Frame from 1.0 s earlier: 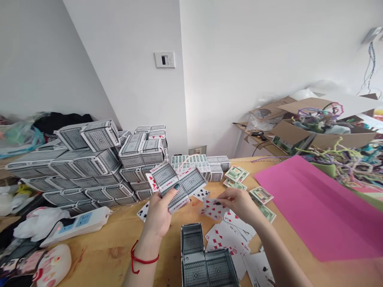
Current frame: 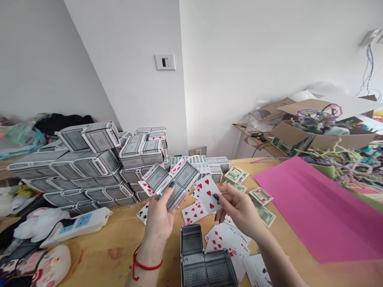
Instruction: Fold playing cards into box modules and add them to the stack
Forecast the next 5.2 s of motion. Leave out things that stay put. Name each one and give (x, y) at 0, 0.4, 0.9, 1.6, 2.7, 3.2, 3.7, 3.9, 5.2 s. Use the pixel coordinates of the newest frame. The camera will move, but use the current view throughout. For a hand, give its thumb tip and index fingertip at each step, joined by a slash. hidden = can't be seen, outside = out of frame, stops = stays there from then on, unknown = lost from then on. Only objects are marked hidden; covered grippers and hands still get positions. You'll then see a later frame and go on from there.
L-shaped lid of folded playing cards: (171, 182) (175, 184) (177, 184) (171, 183) (175, 184) (184, 188) (195, 179) (201, 174) (192, 186)
five of hearts playing card: (209, 194) (208, 196) (206, 201) (205, 201) (208, 204) (211, 203) (220, 195) (218, 191) hidden
left hand: (175, 187)/(169, 178) (172, 191)/(173, 186) (174, 191)/(178, 181) (176, 188)/(167, 177) (178, 190)/(168, 174) (186, 193)/(182, 178) (190, 193)/(182, 178) (180, 188)/(189, 185) (196, 201)/(198, 198)
right hand: (219, 196)/(214, 197) (221, 199)/(212, 198) (218, 209)/(208, 202) (215, 203)/(203, 199) (217, 201)/(214, 211) (216, 195)/(207, 199) (227, 190)/(221, 191) (231, 197)/(221, 192) (221, 194)/(222, 199)

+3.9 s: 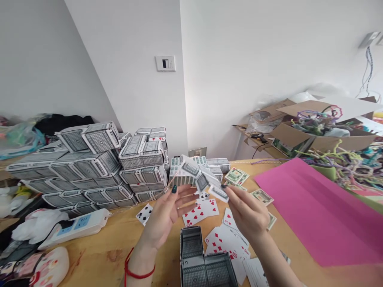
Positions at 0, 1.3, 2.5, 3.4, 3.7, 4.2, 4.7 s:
L-shaped lid of folded playing cards: (201, 175) (192, 188) (185, 187) (188, 181) (185, 178) stops
left hand: (180, 190)/(189, 186) (196, 203)/(198, 200) (196, 198)/(195, 195) (190, 198)/(187, 198) (188, 197)/(185, 197) (186, 195)/(183, 198) (187, 195)/(184, 194)
right hand: (231, 199)/(221, 194) (221, 195)/(222, 201) (210, 207)/(210, 206) (217, 198)/(215, 203) (222, 199)/(224, 205) (224, 198)/(228, 205) (219, 202)/(212, 199)

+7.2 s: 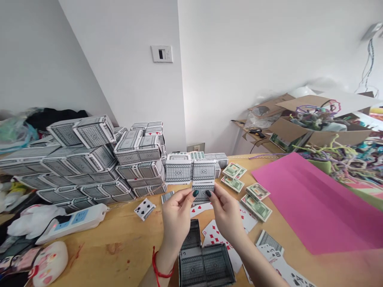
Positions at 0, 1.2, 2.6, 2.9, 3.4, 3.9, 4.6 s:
L-shaped lid of folded playing cards: (194, 173) (189, 178) (190, 201) (191, 203) (194, 188) (197, 193) (196, 208)
left hand: (195, 193)/(196, 191) (199, 195)/(196, 184) (178, 193)/(182, 199) (179, 195)/(183, 206) (161, 180)/(171, 172) (182, 187)/(177, 178) (182, 187)/(180, 180)
right hand: (209, 192)/(203, 179) (205, 202)/(197, 192) (211, 188)/(211, 189) (211, 190)/(212, 195) (219, 185)/(218, 182) (224, 178)/(219, 172) (209, 199)/(211, 202)

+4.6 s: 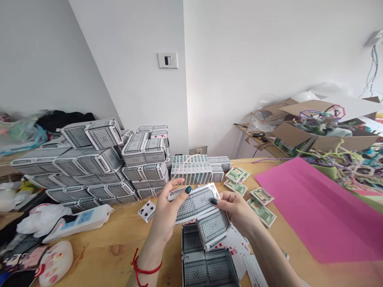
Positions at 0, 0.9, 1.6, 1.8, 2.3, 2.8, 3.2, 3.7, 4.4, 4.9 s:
L-shaped lid of folded playing cards: (200, 210) (190, 195) (190, 205) (190, 207) (191, 203) (198, 189) (201, 180) (233, 200) (221, 201) (201, 204)
open L-shaped playing-card box: (205, 260) (205, 260) (205, 260) (205, 260) (205, 260) (205, 260) (205, 260) (202, 263) (192, 222) (192, 222)
left hand: (187, 190)/(185, 183) (187, 191)/(186, 181) (182, 188)/(176, 173) (182, 185)/(181, 176) (185, 188)/(181, 173) (188, 194)/(187, 178) (191, 198)/(195, 188) (189, 239)/(205, 229) (175, 207)/(174, 194) (180, 199)/(181, 187)
right hand: (214, 202)/(215, 205) (203, 223)/(196, 210) (207, 200)/(206, 191) (205, 201)/(206, 195) (207, 198)/(208, 192) (216, 200)/(216, 190) (219, 195)/(219, 180) (248, 211)/(250, 197) (242, 207)/(237, 201) (216, 206)/(208, 204)

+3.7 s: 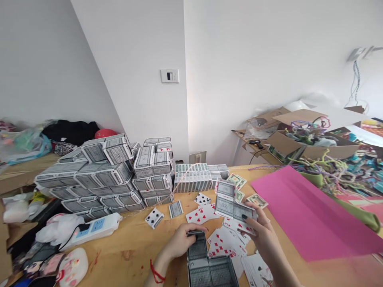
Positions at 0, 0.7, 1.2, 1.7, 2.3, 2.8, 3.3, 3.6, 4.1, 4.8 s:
L-shaped lid of folded playing cards: (232, 206) (222, 208) (204, 211) (203, 215) (196, 221) (198, 218) (205, 219) (205, 214) (211, 213) (200, 219)
open L-shaped playing-card box: (207, 263) (198, 228) (198, 228) (198, 228) (198, 228) (198, 228) (198, 228) (198, 228) (197, 228) (195, 232)
left hand: (194, 242)/(208, 233) (181, 214)/(180, 202) (185, 206)/(185, 195) (188, 219)/(185, 206) (187, 226)/(192, 213) (184, 222)/(190, 209) (201, 217)/(205, 204) (190, 203)/(197, 194) (190, 242)/(190, 211) (187, 238)/(187, 213)
right hand: (245, 217)/(246, 204) (239, 213)/(236, 208) (217, 213)/(211, 211) (204, 222)/(205, 220) (210, 239)/(201, 219) (207, 245)/(217, 206) (209, 241)/(205, 204) (209, 235)/(205, 206) (216, 231)/(214, 208) (205, 237)/(199, 213)

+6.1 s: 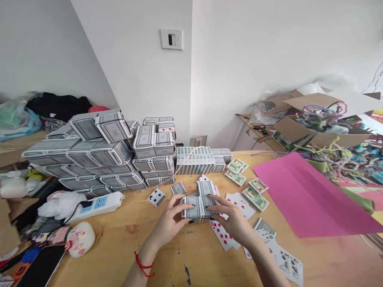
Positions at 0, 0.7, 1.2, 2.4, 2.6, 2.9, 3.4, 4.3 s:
right hand: (215, 214)/(207, 212) (214, 215)/(207, 213) (214, 215)/(206, 214) (214, 215)/(207, 215) (215, 214)/(207, 215) (215, 213)/(207, 216) (214, 214)/(208, 217) (223, 215)/(217, 215)

